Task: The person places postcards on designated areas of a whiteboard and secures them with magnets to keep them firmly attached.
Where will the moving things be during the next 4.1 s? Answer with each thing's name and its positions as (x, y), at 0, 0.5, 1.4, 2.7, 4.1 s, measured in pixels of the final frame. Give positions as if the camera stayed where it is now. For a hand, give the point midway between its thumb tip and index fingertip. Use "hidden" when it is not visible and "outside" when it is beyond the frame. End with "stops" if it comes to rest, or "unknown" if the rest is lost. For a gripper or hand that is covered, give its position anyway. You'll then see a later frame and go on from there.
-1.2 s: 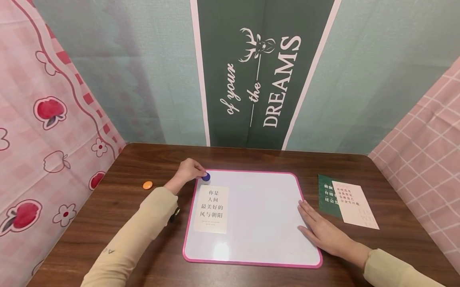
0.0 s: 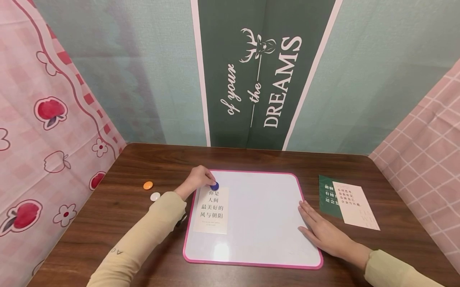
left hand: (218, 184) (217, 184) (209, 192) (199, 218) unknown

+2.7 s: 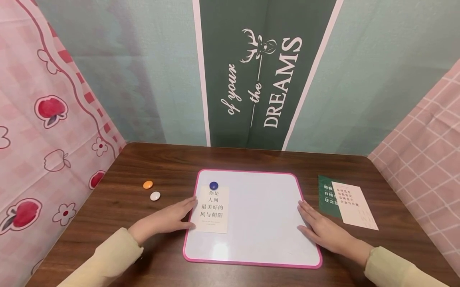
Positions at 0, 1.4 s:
right hand: (304, 219) (329, 189)

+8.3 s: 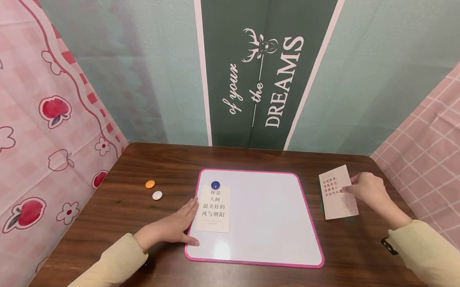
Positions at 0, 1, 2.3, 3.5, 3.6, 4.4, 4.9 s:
pink postcard with red text: (338, 192) (312, 193) (279, 195) (259, 204) (258, 204) (255, 209) (253, 210)
right hand: (358, 189) (329, 189) (296, 192) (276, 202) (275, 203) (271, 209) (269, 210)

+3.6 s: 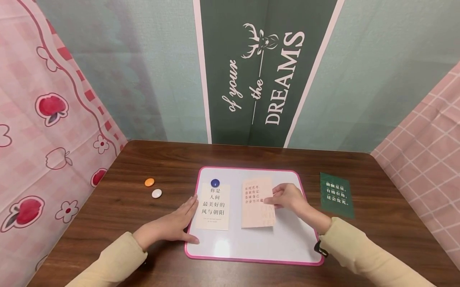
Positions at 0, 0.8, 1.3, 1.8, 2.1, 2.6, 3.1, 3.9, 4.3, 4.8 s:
pink postcard with red text: (258, 203) (255, 207) (252, 209) (251, 208) (251, 209) stops
right hand: (275, 201) (271, 207) (269, 208) (268, 209) (268, 210) (273, 206) (288, 209) (305, 216) (307, 218) (307, 221)

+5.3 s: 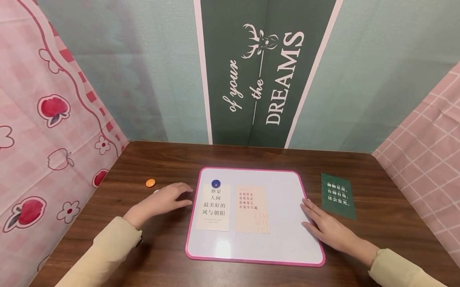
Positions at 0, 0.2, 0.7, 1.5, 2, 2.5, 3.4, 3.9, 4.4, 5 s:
orange round magnet: (150, 183) (150, 183) (150, 183) (150, 183) (150, 183) (151, 183) (151, 183) (153, 182) (159, 180) (169, 177)
left hand: (195, 200) (191, 194) (179, 181) (163, 175) (154, 177) (151, 180) (151, 184) (152, 183) (160, 181) (170, 177)

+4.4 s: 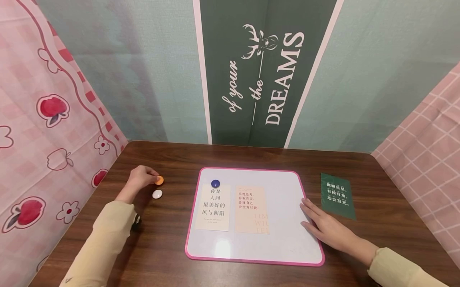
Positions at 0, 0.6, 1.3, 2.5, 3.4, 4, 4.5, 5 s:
orange round magnet: (159, 180) (168, 177) (181, 174) (208, 174) (226, 177) (233, 181) (240, 183) (245, 184)
left hand: (159, 181) (170, 177) (183, 174) (212, 173) (230, 175) (239, 178) (246, 181) (251, 182)

